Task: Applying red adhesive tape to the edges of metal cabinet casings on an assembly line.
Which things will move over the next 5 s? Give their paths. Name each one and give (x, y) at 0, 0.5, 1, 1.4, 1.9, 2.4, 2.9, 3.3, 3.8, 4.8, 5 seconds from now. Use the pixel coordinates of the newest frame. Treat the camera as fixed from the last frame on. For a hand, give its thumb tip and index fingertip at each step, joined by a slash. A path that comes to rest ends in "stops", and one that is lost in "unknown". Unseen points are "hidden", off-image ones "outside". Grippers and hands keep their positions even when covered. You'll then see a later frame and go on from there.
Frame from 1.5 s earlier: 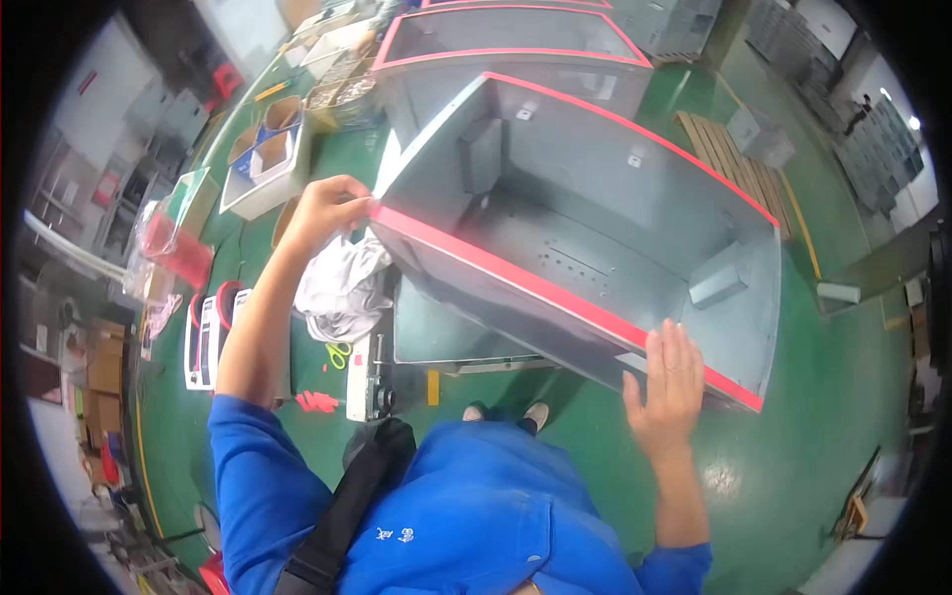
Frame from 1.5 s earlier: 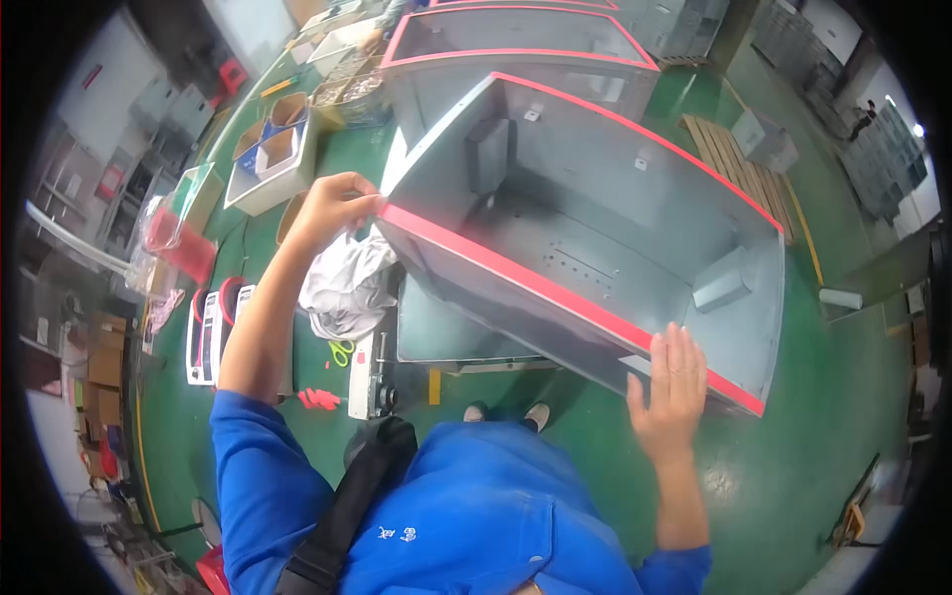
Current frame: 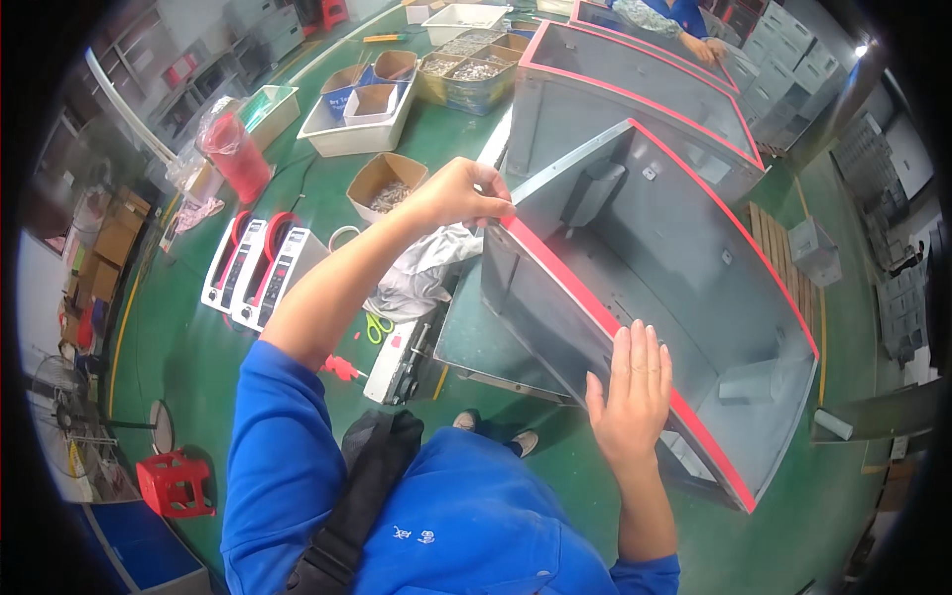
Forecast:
grey metal cabinet casing: (654, 305) (654, 305) (654, 305) (654, 305) (654, 305) (654, 305) (664, 330) (653, 314) (636, 317) stops
long red tape strip: (617, 332) (616, 330) (616, 330) (614, 327) (620, 348) (620, 348) (647, 408) (669, 414) (694, 414) (719, 403) (729, 419)
left hand: (510, 211)/(502, 211) (509, 214)/(503, 213) (510, 214)/(503, 212) (513, 217)/(506, 204) (463, 190)/(468, 187) (494, 207)/(515, 192) (532, 247)/(524, 230) (535, 339)/(521, 313) (597, 474)/(614, 419) (298, 377)/(303, 367) (280, 365)/(283, 356)
right hand: (598, 379)/(626, 332) (601, 379)/(629, 332) (601, 377)/(627, 332) (591, 367)/(619, 320) (520, 296)/(541, 245) (533, 309)/(560, 275) (750, 519)/(763, 504) (805, 443)/(806, 424) (814, 372)/(817, 358) (562, 458)/(591, 439) (600, 476)/(635, 447)

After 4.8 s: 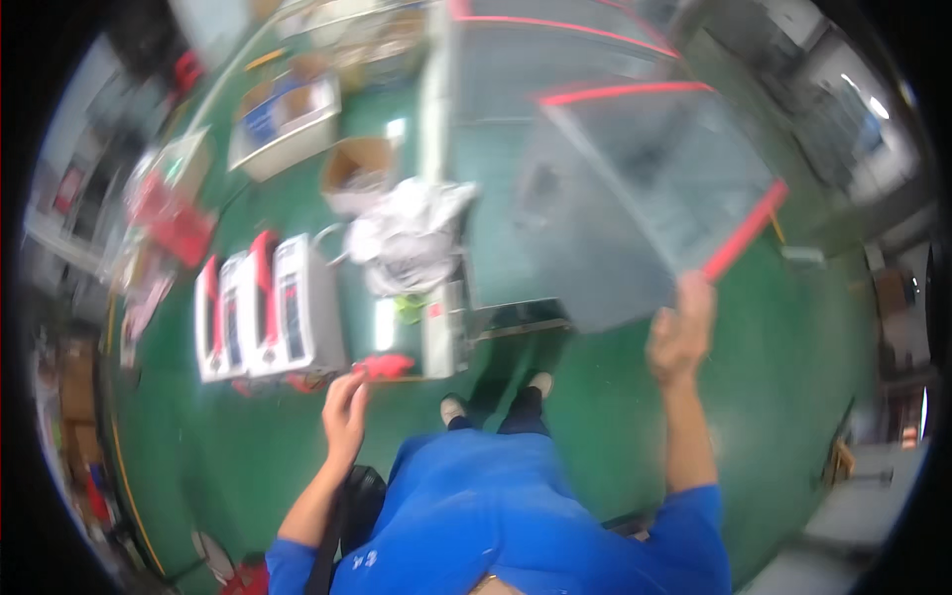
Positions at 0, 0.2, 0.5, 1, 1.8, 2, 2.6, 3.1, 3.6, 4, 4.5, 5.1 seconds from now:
short red tape strip: hidden (303, 375) (308, 373) (367, 409) (633, 270) (643, 229) (630, 183) (612, 183) (634, 197) (638, 194) (632, 202) (629, 202)
left hand: (364, 389)/(364, 376) (331, 391)/(328, 381) (318, 379)/(305, 376) (397, 439)/(391, 434) (508, 243)/(511, 231) (516, 165)/(515, 159) (530, 79)/(524, 82) (517, 76)/(512, 76) (544, 94)/(537, 97) (542, 89)/(534, 92) (548, 95)/(543, 98) (547, 93)/(541, 96)
right hand: (674, 313)/(691, 282) (706, 312)/(716, 281) (709, 301)/(720, 266) (579, 360)/(588, 320) (722, 315)/(721, 299) (728, 300)/(727, 282) (696, 289)/(699, 288) (683, 293)/(688, 290) (701, 297)/(700, 302) (707, 293)/(705, 297) (696, 300)/(694, 307) (690, 298)/(691, 308)

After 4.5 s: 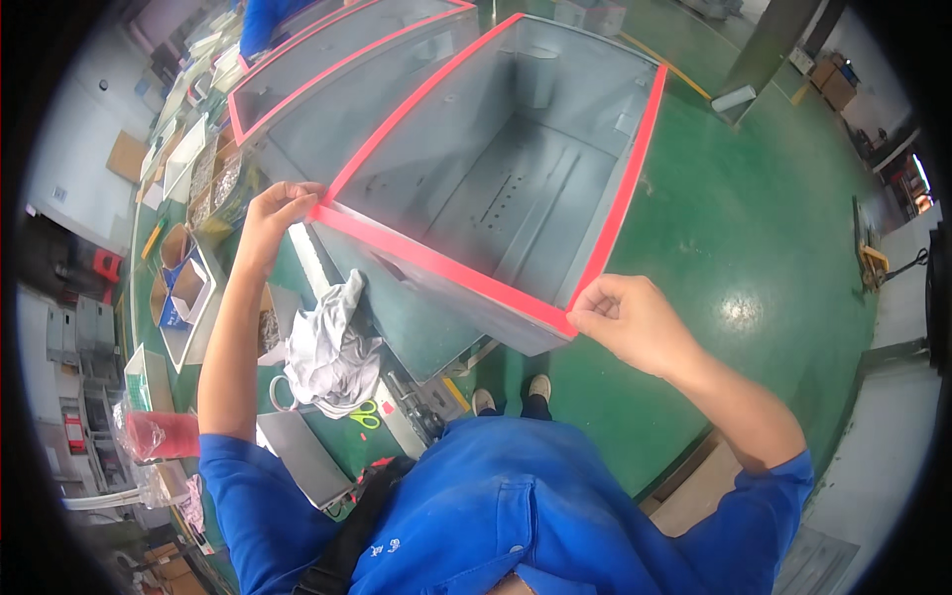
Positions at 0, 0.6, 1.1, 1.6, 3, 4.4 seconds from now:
left hand: (309, 200)/(309, 203) (308, 197)/(307, 202) (310, 196)/(310, 201) (310, 195)/(309, 200) (315, 197)/(315, 197) (339, 190)/(337, 192)
right hand: (576, 318)/(582, 319) (568, 316)/(580, 320) (573, 321)/(578, 320) (572, 324)/(580, 322) (591, 337)/(582, 315) (607, 340)/(584, 323)

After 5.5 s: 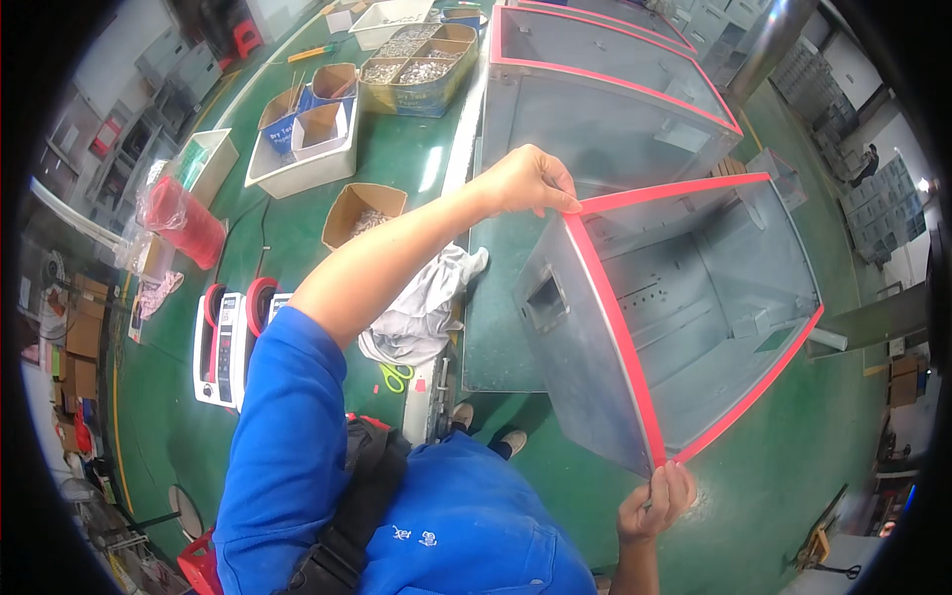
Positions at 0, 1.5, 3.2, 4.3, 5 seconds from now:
short red tape strip: (622, 335) (622, 341) (625, 359) (628, 369) (627, 367)
left hand: (571, 211)/(566, 206) (572, 200)/(573, 200) (556, 413)/(553, 393) (544, 423)/(542, 406) (571, 424)/(568, 403)
right hand: (658, 486)/(661, 471) (656, 485)/(658, 472) (672, 438)/(663, 444) (677, 441)/(667, 447) (679, 491)/(666, 481)

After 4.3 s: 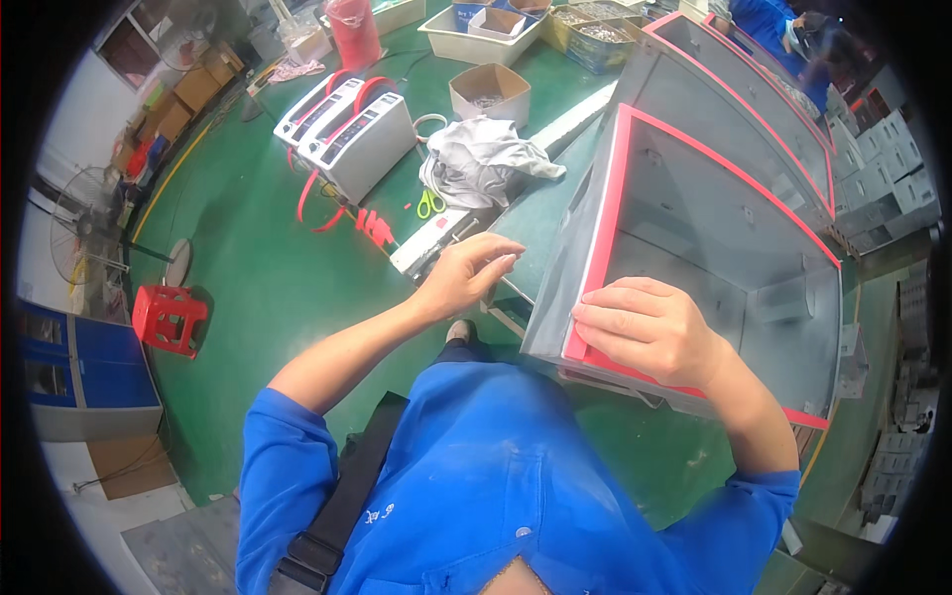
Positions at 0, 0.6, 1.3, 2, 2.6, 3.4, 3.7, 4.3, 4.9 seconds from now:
short red tape strip: (607, 226) (602, 112) stops
short red tape strip: (300, 211) (300, 211) (300, 211) (300, 211) (300, 211) (300, 211) (300, 211) (300, 211) (308, 266)
left hand: (510, 263)/(520, 252) (530, 264)/(541, 248) (590, 290)/(615, 249) (629, 128)/(630, 106) (614, 214)/(627, 176) (563, 380)/(593, 363) (569, 368)/(591, 317) (373, 160)/(352, 124) (320, 248)/(323, 259)
right hand: (615, 344)/(600, 328) (582, 424)/(576, 379) (651, 260)/(640, 234) (681, 289)/(670, 259) (679, 316)/(667, 285) (571, 113)/(594, 89) (570, 203)/(586, 155) (550, 224)/(552, 174) (543, 216)/(544, 165)

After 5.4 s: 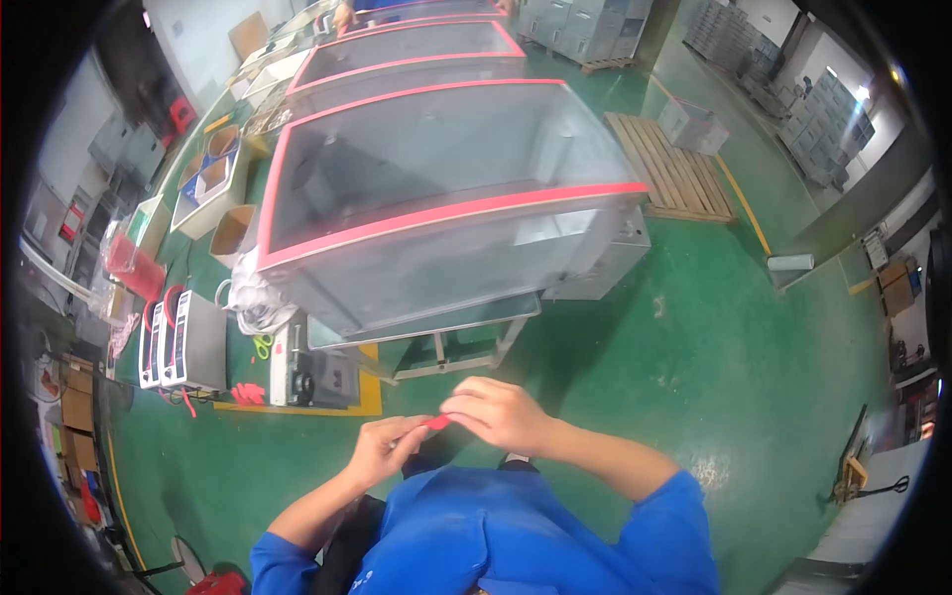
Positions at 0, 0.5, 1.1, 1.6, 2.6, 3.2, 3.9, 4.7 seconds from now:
short red tape strip: (437, 424) (612, 282) (598, 131) (585, 99) (588, 118) stops
left hand: (420, 432)/(427, 419) (527, 349)/(525, 341) (524, 228)/(521, 213) (591, 197)/(585, 203) (627, 215)/(628, 221) stops
right hand: (453, 419)/(450, 410) (664, 250)/(663, 239) (629, 109)/(626, 106) (567, 66)/(565, 67) (548, 86)/(543, 88) stops

